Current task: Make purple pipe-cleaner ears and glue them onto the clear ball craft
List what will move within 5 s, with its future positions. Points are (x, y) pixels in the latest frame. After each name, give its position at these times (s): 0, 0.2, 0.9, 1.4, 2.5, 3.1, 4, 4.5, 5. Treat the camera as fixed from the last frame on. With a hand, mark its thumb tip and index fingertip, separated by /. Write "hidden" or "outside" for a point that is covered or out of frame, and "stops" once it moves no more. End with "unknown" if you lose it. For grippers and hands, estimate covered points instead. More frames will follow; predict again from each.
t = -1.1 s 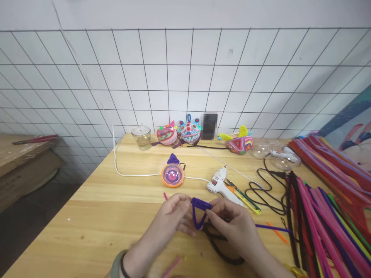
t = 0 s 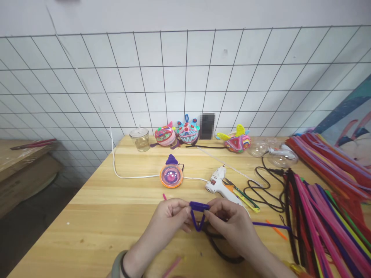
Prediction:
purple pipe cleaner with triangular loop: (198, 212) (197, 211) (197, 209) (197, 209) (198, 210) (198, 211) (199, 213) (198, 226) (199, 240)
left hand: (197, 208)/(195, 212) (196, 206)/(194, 211) (194, 204)/(194, 209) (194, 205)/(194, 210) (194, 207)/(193, 211) (194, 207)/(193, 211) (193, 205)/(194, 212) (196, 212)/(196, 221) (202, 250)/(204, 239)
right hand: (204, 212)/(211, 220) (205, 208)/(209, 217) (206, 206)/(204, 218) (208, 204)/(206, 217) (208, 205)/(211, 220) (207, 206)/(211, 222) (207, 208)/(215, 222) (202, 220)/(211, 233) (205, 237)/(208, 246)

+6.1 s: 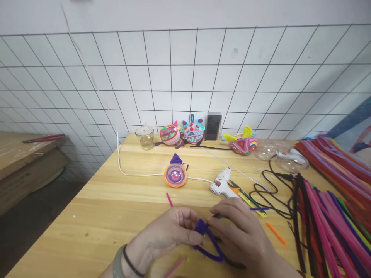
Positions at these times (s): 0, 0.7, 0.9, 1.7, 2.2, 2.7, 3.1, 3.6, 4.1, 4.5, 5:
purple pipe cleaner with triangular loop: (204, 233) (206, 229) (207, 228) (203, 212) (204, 214) (200, 213) (198, 209) stops
left hand: (208, 246)/(206, 229) (210, 241)/(201, 221) (211, 236)/(201, 220) (207, 220)/(196, 209) (210, 222)/(200, 209) (199, 205)/(200, 205) (196, 203)/(197, 203) (200, 207)/(202, 206) (197, 205)/(201, 208) (197, 206)/(202, 205) (197, 205)/(200, 205)
right hand: (213, 223)/(207, 224) (212, 225)/(203, 227) (209, 224)/(202, 227) (203, 223)/(196, 216) (200, 215)/(198, 218) (202, 208)/(199, 217) (198, 215)/(192, 213) (199, 215)/(198, 222) (199, 212)/(197, 223) (199, 214)/(197, 223) (199, 215)/(195, 221)

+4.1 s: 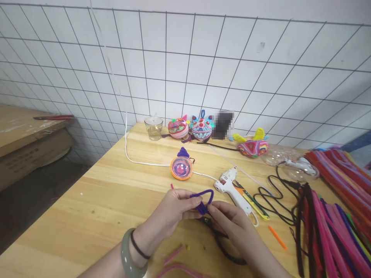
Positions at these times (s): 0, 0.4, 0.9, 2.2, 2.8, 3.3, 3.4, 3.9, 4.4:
purple pipe cleaner with triangular loop: (202, 204) (203, 204) (202, 204) (204, 205) (204, 206) (191, 197) (189, 196) (192, 206) (194, 212)
left hand: (204, 199)/(207, 202) (204, 199)/(208, 199) (205, 198)/(207, 199) (207, 199)/(207, 203) (207, 199)/(206, 205) (193, 189)/(191, 195) (191, 188)/(190, 194) (196, 198)/(193, 192) (199, 205)/(195, 195)
right hand: (206, 206)/(202, 216) (206, 207)/(201, 216) (205, 208)/(198, 213) (207, 206)/(204, 220) (206, 208)/(204, 222) (221, 223)/(210, 219) (220, 223)/(210, 211) (208, 227)/(192, 213) (206, 228)/(191, 219)

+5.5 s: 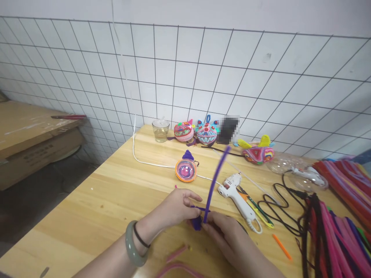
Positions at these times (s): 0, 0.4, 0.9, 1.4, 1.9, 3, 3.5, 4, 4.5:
purple pipe cleaner with triangular loop: (200, 219) (201, 218) (202, 218) (206, 214) (205, 213) (208, 232) (211, 233) (213, 226) (209, 217)
left hand: (205, 216)/(203, 203) (208, 217)/(204, 200) (210, 216)/(206, 198) (212, 217)/(210, 202) (214, 212)/(207, 211) (214, 230)/(212, 225) (215, 231)/(210, 226) (218, 223)/(211, 220) (215, 214)/(207, 208)
right hand: (204, 225)/(197, 227) (205, 223)/(203, 220) (204, 222)/(199, 214) (205, 215)/(202, 211) (204, 216)/(202, 209) (219, 218)/(205, 212) (217, 222)/(210, 220) (216, 222)/(210, 225) (212, 225)/(207, 231)

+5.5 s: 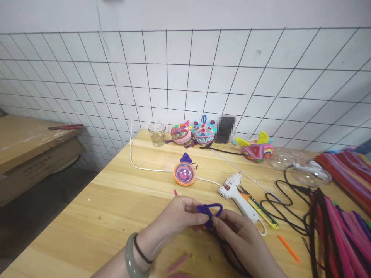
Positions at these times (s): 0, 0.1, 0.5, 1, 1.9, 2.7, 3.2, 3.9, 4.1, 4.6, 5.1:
purple pipe cleaner with triangular loop: (208, 214) (208, 215) (208, 215) (207, 217) (206, 216) (202, 215) (202, 219) (202, 222) (202, 224) (203, 227) (205, 235)
left hand: (213, 219)/(213, 216) (214, 219)/(212, 218) (214, 219)/(215, 213) (215, 212)/(213, 215) (213, 212)/(210, 211) (205, 209)/(199, 194) (208, 213)/(200, 196) (209, 219)/(201, 198) (208, 221)/(202, 199) (206, 225)/(205, 202) (212, 236)/(215, 213)
right hand: (210, 216)/(207, 228) (209, 218)/(206, 228) (209, 217)/(206, 229) (208, 219)/(204, 229) (209, 215)/(211, 232) (211, 218)/(209, 225) (214, 230)/(201, 223) (212, 231)/(199, 227) (210, 231)/(198, 232) (213, 234)/(205, 236) (209, 230)/(204, 234)

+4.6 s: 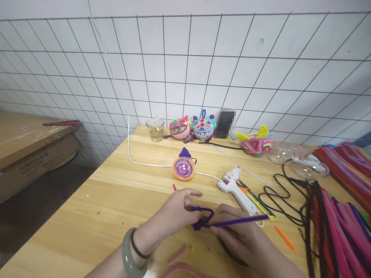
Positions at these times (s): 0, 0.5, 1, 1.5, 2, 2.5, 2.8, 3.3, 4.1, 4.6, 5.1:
purple pipe cleaner with triangular loop: (202, 220) (204, 228) (205, 226) (203, 217) (202, 217) (208, 224) (209, 228) (209, 230) (203, 209) (203, 210) (205, 213)
left hand: (204, 218)/(203, 196) (211, 228)/(214, 206) (210, 229)/(214, 205) (207, 225)/(212, 200) (209, 228)/(212, 203) (215, 234)/(204, 185) (217, 241)/(206, 185) (218, 242)/(207, 188) (212, 212)/(209, 203) (212, 212)/(208, 204) (208, 200)/(210, 212)
right hand: (211, 226)/(203, 228) (207, 223)/(203, 226) (207, 219)/(200, 204) (207, 215)/(201, 200) (206, 213)/(200, 202) (217, 213)/(203, 204) (217, 216)/(203, 214) (214, 224)/(209, 226) (215, 214)/(206, 214) (209, 212)/(203, 219) (210, 208)/(208, 217)

